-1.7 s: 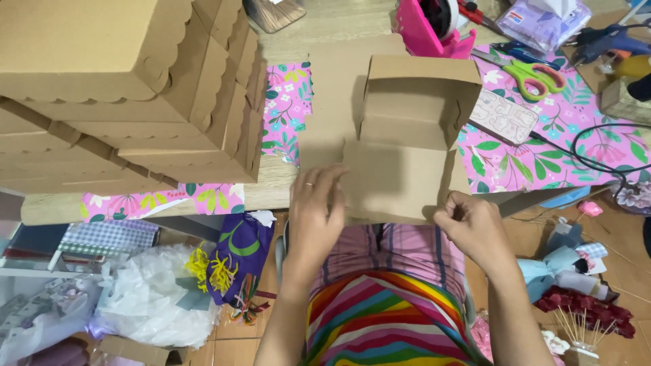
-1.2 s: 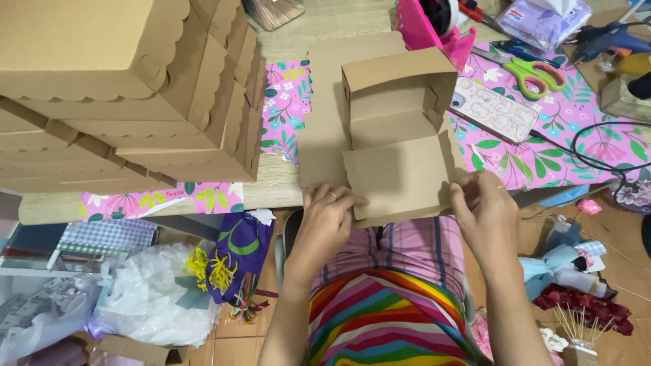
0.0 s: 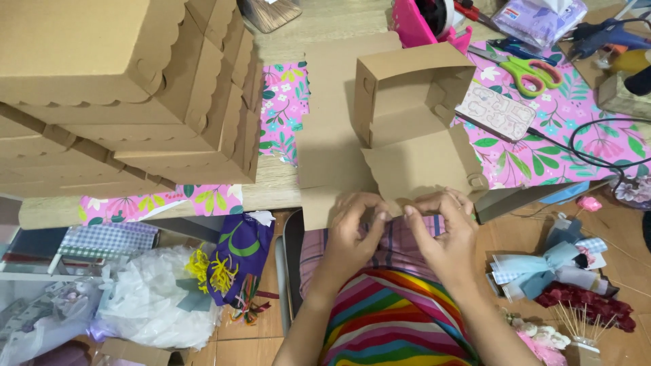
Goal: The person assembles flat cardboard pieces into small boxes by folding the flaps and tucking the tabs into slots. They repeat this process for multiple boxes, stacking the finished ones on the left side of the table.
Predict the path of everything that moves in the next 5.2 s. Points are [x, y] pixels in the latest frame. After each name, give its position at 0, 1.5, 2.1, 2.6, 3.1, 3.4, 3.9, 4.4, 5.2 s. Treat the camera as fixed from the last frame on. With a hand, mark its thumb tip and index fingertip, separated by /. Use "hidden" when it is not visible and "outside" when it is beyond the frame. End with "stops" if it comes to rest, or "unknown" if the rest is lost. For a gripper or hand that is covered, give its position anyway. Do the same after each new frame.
brown scalloped cardboard box: [417, 132] [420, 130] [415, 133] [407, 137] [406, 139] [408, 140] [401, 142] [409, 142] [405, 158]
left hand: [385, 210]/[388, 206] [394, 206]/[398, 215] [380, 205]/[382, 213] [380, 207]/[383, 221] [374, 210]/[379, 228] [378, 214]/[375, 232] [332, 207]/[345, 190] [372, 225]/[368, 180] [364, 233]/[355, 187]
right hand: [408, 208]/[414, 212] [399, 215]/[407, 210] [395, 217]/[387, 210] [389, 218]/[381, 212] [387, 229]/[382, 222] [385, 225]/[382, 217] [437, 192]/[423, 184] [493, 206]/[467, 154] [457, 212]/[450, 173]

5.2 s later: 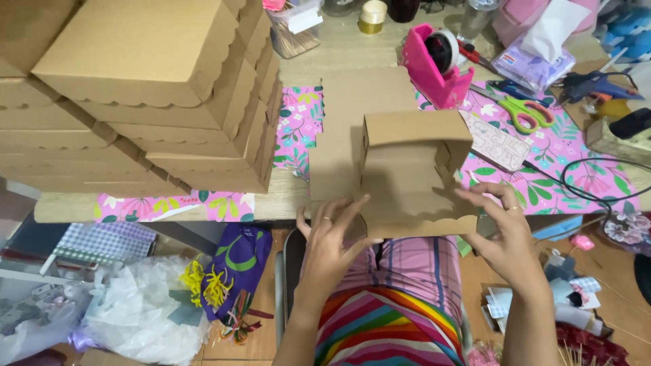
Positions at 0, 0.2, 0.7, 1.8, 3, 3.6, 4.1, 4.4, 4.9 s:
brown scalloped cardboard box: [417, 175] [416, 185] [416, 191] [417, 195] [415, 199] [420, 217] [413, 203] [413, 206] [409, 209]
left hand: [378, 240]/[370, 199] [374, 239]/[367, 204] [382, 244]/[366, 220] [383, 224]/[372, 191] [391, 227]/[368, 196] [395, 250]/[368, 176] [390, 244]/[359, 177] [401, 252]/[368, 180] [397, 255]/[369, 188]
right hand: [462, 229]/[457, 193] [452, 233]/[452, 203] [449, 238]/[455, 211] [454, 233]/[467, 194] [453, 228]/[469, 188] [451, 261]/[473, 178] [454, 233]/[478, 207] [455, 236]/[473, 208] [451, 247]/[472, 219]

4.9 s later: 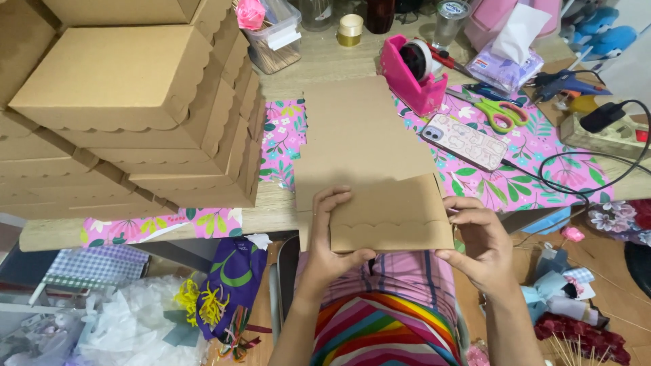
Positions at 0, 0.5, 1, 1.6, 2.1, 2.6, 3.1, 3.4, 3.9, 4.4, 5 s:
brown scalloped cardboard box: [391, 216] [384, 213] [385, 214] [387, 216] [393, 234] [391, 242] [370, 295] [412, 218] [352, 178] [156, 23] [102, 34]
left hand: [380, 262]/[350, 198] [376, 257]/[346, 193] [367, 256]/[346, 197] [369, 259]/[354, 206] [377, 268]/[363, 208] [369, 258]/[343, 196] [395, 313]/[363, 201] [327, 264]/[309, 216] [353, 302]/[296, 246] [63, 145]/outside [129, 141]/[22, 90]
right hand: [436, 250]/[452, 221] [431, 249]/[444, 218] [439, 252]/[446, 221] [442, 247]/[451, 205] [436, 266]/[450, 200] [437, 266]/[437, 206] [393, 298]/[378, 229] [448, 220]/[455, 187] [416, 205]/[408, 156] [236, 143]/[233, 6] [195, 165]/[158, 50]

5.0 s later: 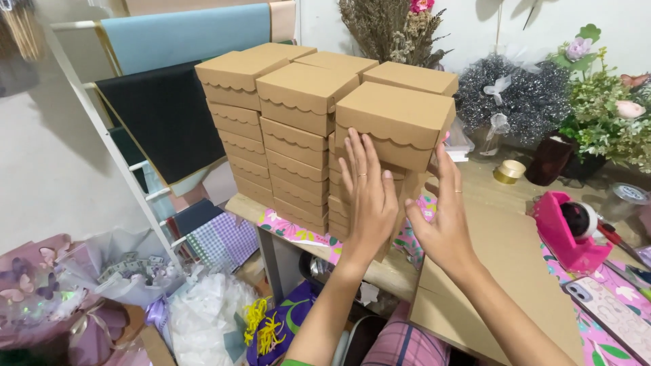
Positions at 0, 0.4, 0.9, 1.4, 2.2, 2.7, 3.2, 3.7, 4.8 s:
flat die-cut cardboard sheet: [498, 280] [498, 280] [498, 280] [498, 280] [498, 280] [503, 272] [505, 265] [497, 259] [496, 260]
left hand: [385, 174]/[366, 134] [389, 175]/[369, 138] [393, 177]/[365, 144] [397, 181]/[368, 148] [490, 327]/[487, 290] [475, 355]/[486, 302] [504, 308]/[477, 302] [466, 273]/[458, 253] [450, 264]/[456, 247]
right hand: [412, 203]/[442, 141] [405, 195]/[425, 135] [410, 206]/[423, 153] [415, 206]/[427, 154] [515, 358]/[527, 315] outside/[535, 323] [548, 324]/[537, 321] [534, 284]/[536, 271] [459, 259]/[475, 242]

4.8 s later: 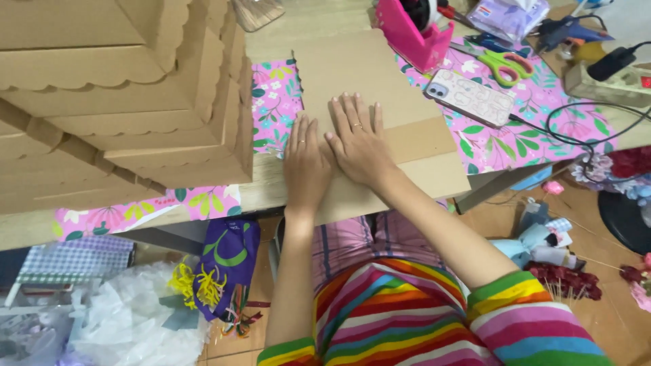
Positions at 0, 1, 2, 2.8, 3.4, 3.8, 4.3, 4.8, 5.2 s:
flat die-cut cardboard sheet: [361, 110] [362, 117] [374, 129] [371, 131] [369, 128] [369, 128] [365, 128] [368, 125] [383, 137]
left hand: [320, 144]/[316, 120] [302, 142]/[304, 116] [301, 172]/[335, 166] [335, 157]/[306, 140] [328, 158]/[300, 139] [325, 157]/[303, 145] [327, 157]/[308, 150] [331, 161]/[314, 148] [319, 220]/[357, 200]
right hand: [325, 134]/[333, 101] [384, 157]/[367, 128] [465, 150]/[467, 145] [374, 98]/[380, 67] [336, 135]/[345, 100] [338, 127]/[350, 94] [398, 101]/[413, 74] [437, 91]/[442, 65] [503, 88]/[487, 84]

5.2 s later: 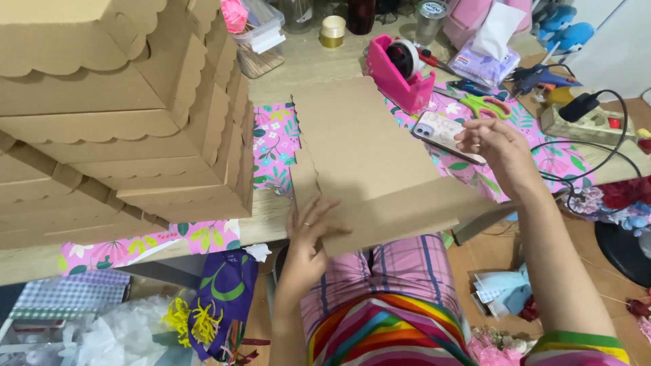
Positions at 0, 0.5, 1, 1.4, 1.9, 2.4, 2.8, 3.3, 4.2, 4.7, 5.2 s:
flat die-cut cardboard sheet: [374, 173] [380, 203] [381, 201] [398, 172] [412, 184] [380, 195] stops
left hand: [314, 251]/[349, 232] [328, 259]/[330, 260] [323, 256]/[331, 260] [286, 225]/[291, 186] [386, 234]/[380, 204] [394, 214]/[368, 179] [392, 221]/[374, 191] [392, 218]/[374, 191] [392, 218]/[372, 190] [390, 217]/[371, 190] [369, 211]/[355, 185]
right hand: [479, 130]/[465, 126] [424, 145]/[420, 143] [409, 131]/[412, 124] [451, 117]/[452, 111] [481, 193]/[473, 190] [417, 228]/[400, 196] [398, 234]/[400, 187] [388, 176]/[392, 148] [376, 131]/[383, 107] [387, 169]/[395, 139] [372, 214]/[386, 168]

